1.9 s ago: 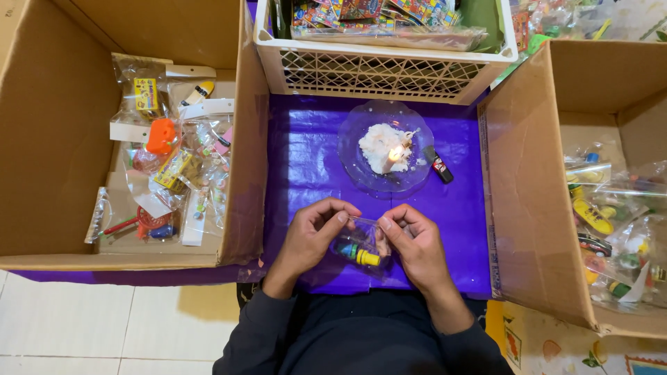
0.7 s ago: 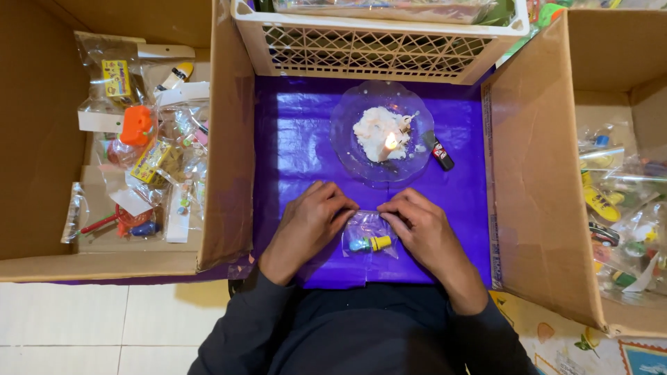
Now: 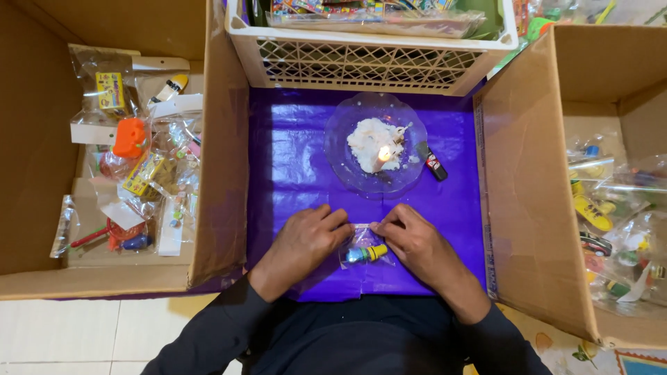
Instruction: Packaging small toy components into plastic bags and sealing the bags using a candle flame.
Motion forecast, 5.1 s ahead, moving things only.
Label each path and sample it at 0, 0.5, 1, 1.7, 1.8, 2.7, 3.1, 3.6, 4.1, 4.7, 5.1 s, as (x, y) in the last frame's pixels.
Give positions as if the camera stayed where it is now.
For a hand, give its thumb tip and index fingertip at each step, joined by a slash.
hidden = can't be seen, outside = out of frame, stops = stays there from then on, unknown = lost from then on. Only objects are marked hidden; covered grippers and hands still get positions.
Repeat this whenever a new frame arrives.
clear plastic bag with blue and yellow toy: (366, 249) (367, 249) (369, 249) (371, 245) (371, 245) (373, 249) (371, 253) (363, 234) (367, 223) (367, 213) (371, 209)
left hand: (346, 233)/(343, 237) (342, 237)/(350, 230) (351, 227)/(349, 234) (357, 232)/(358, 226) (357, 233)/(355, 228) (336, 243)/(348, 226) (362, 237)/(349, 226) (367, 228)/(363, 224) (368, 211)/(366, 203) (357, 193)/(355, 186) (346, 191)/(343, 186)
right hand: (384, 232)/(375, 232) (387, 237)/(378, 227) (370, 230)/(370, 221) (382, 232)/(375, 227) (384, 231)/(378, 226) (381, 229)/(387, 222) (388, 234)/(391, 236) (369, 237)/(373, 213) (387, 203)/(388, 210) (393, 189)/(394, 195) (396, 184)/(395, 189)

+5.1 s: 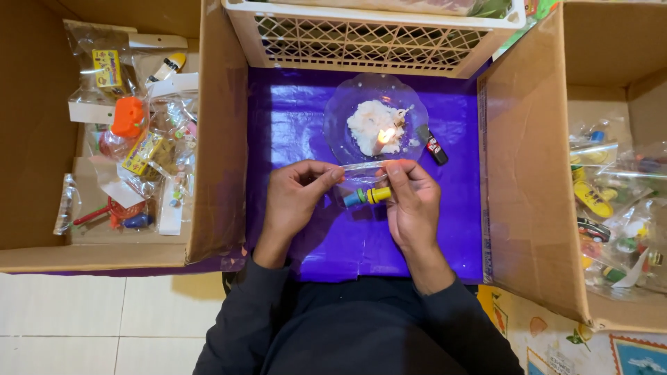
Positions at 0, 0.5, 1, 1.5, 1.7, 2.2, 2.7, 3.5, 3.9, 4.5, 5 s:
clear plastic bag with blue and yellow toy: (366, 189) (364, 183) (357, 175) (352, 183) (355, 187) (356, 184) (353, 177) (355, 169) (369, 165) (398, 164) (408, 167)
left hand: (341, 170)/(338, 165) (333, 167)/(334, 160) (328, 155)/(328, 151) (327, 159)/(325, 155) (332, 166)/(331, 160) (326, 163)/(325, 160) (323, 156)/(323, 156) (324, 148)/(325, 154) (339, 145)/(340, 148) (372, 141)/(368, 141) (387, 139)/(382, 140)
right hand: (391, 164)/(390, 169) (390, 155)/(391, 160) (384, 149)/(387, 157) (371, 166)/(376, 159) (374, 166)/(377, 164) (386, 159)/(385, 161) (379, 149)/(385, 158) (383, 143)/(381, 149) (398, 140)/(397, 149) (429, 142)/(426, 148) (445, 153)/(443, 157)

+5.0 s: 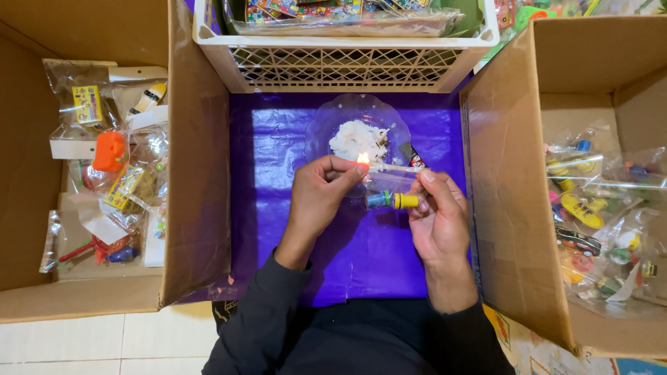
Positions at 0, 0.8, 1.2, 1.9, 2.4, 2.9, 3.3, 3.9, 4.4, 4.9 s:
clear plastic bag with blue and yellow toy: (389, 193) (343, 191) (332, 191) (384, 198) (361, 196) (331, 228) (333, 245) (337, 249) (302, 279) (274, 304)
left hand: (365, 167)/(361, 167) (313, 169)/(311, 167) (301, 169)/(299, 167) (363, 169)/(358, 167) (337, 166)/(334, 166) (314, 210)/(311, 204) (332, 241)/(325, 239) (336, 239)/(331, 212) (299, 265)/(291, 241) (284, 289)/(277, 271)
right hand: (425, 176)/(424, 181) (376, 167)/(375, 173) (364, 165)/(365, 173) (422, 185)/(417, 191) (398, 181)/(394, 188) (356, 218)/(358, 209) (341, 234)/(345, 230) (342, 239)/(346, 229) (313, 265)/(317, 237) (284, 288)/(282, 280)

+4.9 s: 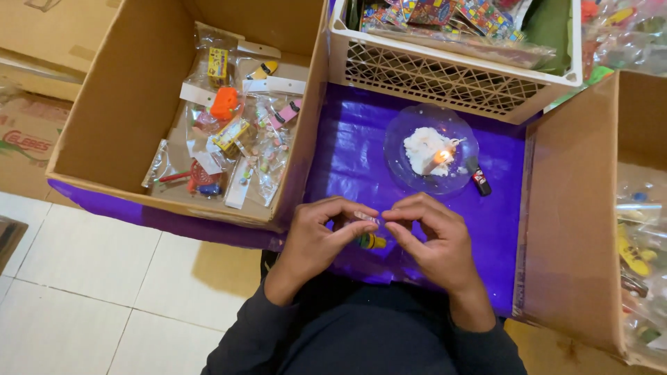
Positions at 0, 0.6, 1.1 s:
right hand: (384, 223)/(384, 215) (388, 220)/(387, 216) (378, 239)/(384, 228)

